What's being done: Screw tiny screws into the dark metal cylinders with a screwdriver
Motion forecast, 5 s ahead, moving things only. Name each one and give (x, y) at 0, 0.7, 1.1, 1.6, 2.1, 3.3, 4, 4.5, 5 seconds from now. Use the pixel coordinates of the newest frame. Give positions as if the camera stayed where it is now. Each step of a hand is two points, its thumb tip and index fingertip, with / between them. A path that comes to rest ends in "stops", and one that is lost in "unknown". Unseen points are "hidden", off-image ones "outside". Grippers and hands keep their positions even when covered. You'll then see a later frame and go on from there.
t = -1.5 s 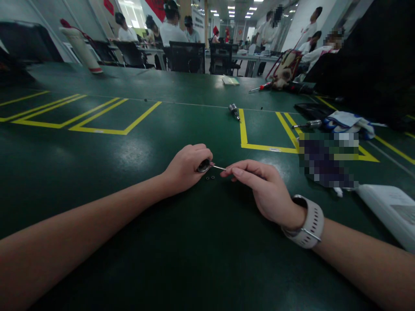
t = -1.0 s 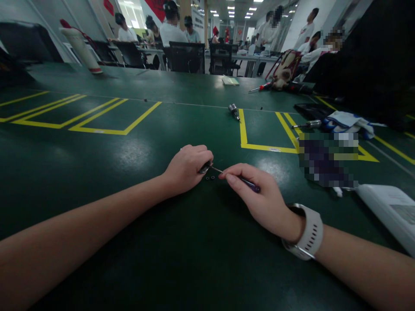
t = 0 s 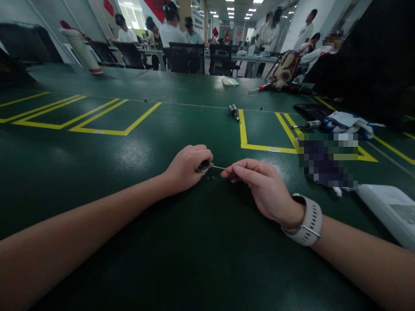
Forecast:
purple-handled screwdriver: (226, 169) (235, 174) (226, 170) (226, 170) (230, 171) (235, 171) (239, 176) (240, 185) (227, 200)
right hand: (233, 167)/(227, 171) (230, 172)/(222, 175) (232, 168)/(226, 171) (233, 168)/(226, 171) (238, 166)/(233, 172) (239, 167)/(234, 176) (236, 171)/(232, 182) (231, 185)/(228, 192) (220, 207)/(222, 209)

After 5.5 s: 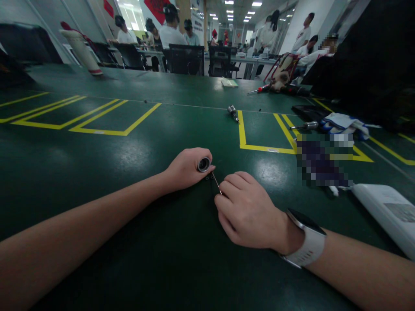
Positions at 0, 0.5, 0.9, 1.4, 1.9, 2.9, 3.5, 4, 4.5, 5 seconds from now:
purple-handled screwdriver: (219, 188) (241, 182) (237, 170) (236, 171) (236, 165) (250, 160) (247, 161) (247, 161) (242, 124) (249, 111)
dark metal cylinder with stem: (204, 164) (200, 158) (185, 146) (180, 143) (184, 144) hidden hidden (138, 144) stops
left hand: (214, 167)/(207, 168) (210, 161)/(203, 162) (197, 149)/(189, 147) (190, 139)/(186, 131) (194, 146)/(184, 145) (223, 181)/(223, 172) (164, 146)/(161, 151) (171, 151)/(175, 141) (243, 232)/(255, 198) (243, 234)/(253, 198)
right hand: (218, 210)/(221, 210) (231, 181)/(228, 185) (229, 172)/(223, 168) (228, 173)/(222, 169) (230, 169)/(222, 164) (238, 156)/(236, 158) (237, 158)/(233, 160) (236, 157)/(231, 159) (234, 128)/(234, 124) (232, 119)/(237, 115)

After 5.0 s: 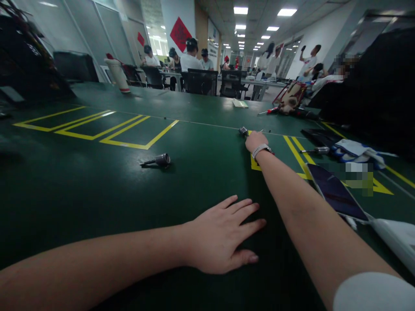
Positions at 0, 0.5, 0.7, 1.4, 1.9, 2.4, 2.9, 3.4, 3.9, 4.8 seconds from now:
purple-handled screwdriver: (261, 132) (256, 153) (248, 170) (271, 197) (283, 233) (273, 228) (263, 214) (256, 209) (257, 208) (267, 213)
dark metal cylinder with stem: (244, 132) (238, 157) (230, 178) (220, 191) (224, 201) (225, 203) (223, 198) (225, 201) stops
left hand: (260, 262)/(269, 223) (229, 185)/(225, 167) (228, 189)/(219, 165) (236, 197)/(231, 187) (235, 201)/(225, 202) (233, 198)/(224, 203) (230, 194)/(222, 200) (234, 200)/(225, 203) (222, 197)/(221, 201) (218, 196)/(221, 200)
right hand: (245, 139)/(249, 135) (245, 164)/(246, 165) (240, 188)/(241, 188) (257, 195)/(253, 199) (274, 230)/(260, 243) (259, 218)/(249, 236) (260, 206)/(249, 218) (260, 198)/(255, 212) (262, 195)/(258, 210) (261, 201)/(260, 223)

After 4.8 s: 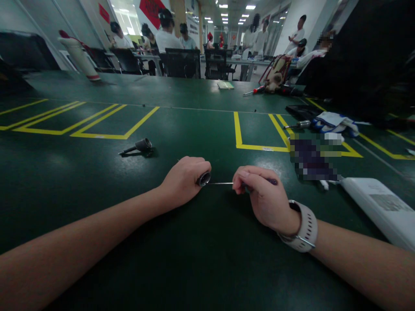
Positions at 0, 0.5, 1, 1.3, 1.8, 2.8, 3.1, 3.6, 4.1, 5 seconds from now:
purple-handled screwdriver: (243, 182) (243, 183) (241, 185) (231, 198) (227, 175) (225, 179) (228, 175) (226, 178) (233, 178) (236, 192)
right hand: (238, 172)/(236, 192) (236, 173)/(233, 192) (230, 181)/(223, 190) (221, 198)/(216, 203) (231, 172)/(230, 177) (230, 176)/(229, 182) (234, 170)/(231, 176) (231, 175)/(230, 179) (236, 172)/(235, 176) (225, 193)/(221, 200)

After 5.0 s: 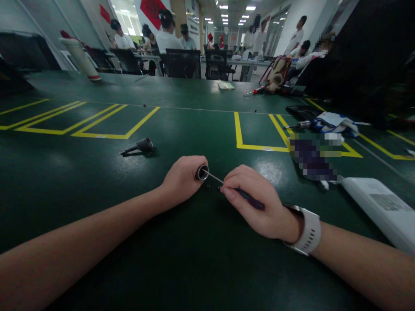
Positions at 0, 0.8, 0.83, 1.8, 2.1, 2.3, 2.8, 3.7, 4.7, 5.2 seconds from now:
purple-handled screwdriver: (237, 191) (226, 177) (226, 177) (228, 175) (228, 175) (227, 176) (235, 173) (232, 177) (233, 171) (228, 173)
dark metal cylinder with stem: (202, 172) (202, 173) (201, 172) (199, 170) (203, 174) (202, 173) (201, 171) (204, 177) (208, 177) (210, 181)
left hand: (203, 172)/(202, 176) (200, 172)/(202, 175) (200, 171)/(202, 175) (202, 169)/(202, 174) (201, 172)/(202, 176) (199, 173)/(202, 176) (200, 171)/(201, 175) (199, 173)/(203, 178) (221, 185)/(211, 177) (227, 196)/(213, 179)
right hand: (226, 192)/(222, 199) (231, 174)/(228, 182) (231, 174)/(228, 181) (234, 169)/(230, 175) (233, 170)/(231, 177) (232, 171)/(229, 177) (241, 167)/(241, 175) (235, 170)/(234, 177) (222, 176)/(217, 172) (216, 178)/(213, 173)

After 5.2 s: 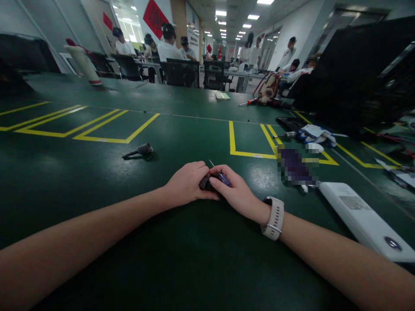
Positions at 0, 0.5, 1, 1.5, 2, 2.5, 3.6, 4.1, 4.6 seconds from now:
purple-handled screwdriver: (221, 176) (225, 171) (224, 174) (221, 176) (255, 144) (291, 121) hidden (223, 194) (253, 183)
dark metal cylinder with stem: (206, 182) (207, 172) (206, 168) (201, 171) (181, 172) hidden (111, 176) stops
dark metal cylinder with stem: (289, 135) (289, 135) (289, 135) (289, 135) (289, 135) (285, 135) (242, 146) (207, 204) (208, 176)
left hand: (220, 197)/(208, 182) (218, 187)/(214, 171) (213, 177)/(213, 171) (209, 172)/(210, 162) (221, 191)/(219, 189) (154, 182)/(155, 186) (154, 192)/(162, 186) (211, 216)/(209, 201) (217, 181)/(213, 171)
right hand: (211, 180)/(208, 176) (216, 175)/(212, 170) (215, 181)/(212, 172) (212, 183)/(210, 173) (244, 144)/(243, 141) (283, 135)/(284, 131) (247, 150)/(242, 146) (214, 212)/(206, 199) (253, 175)/(241, 183)

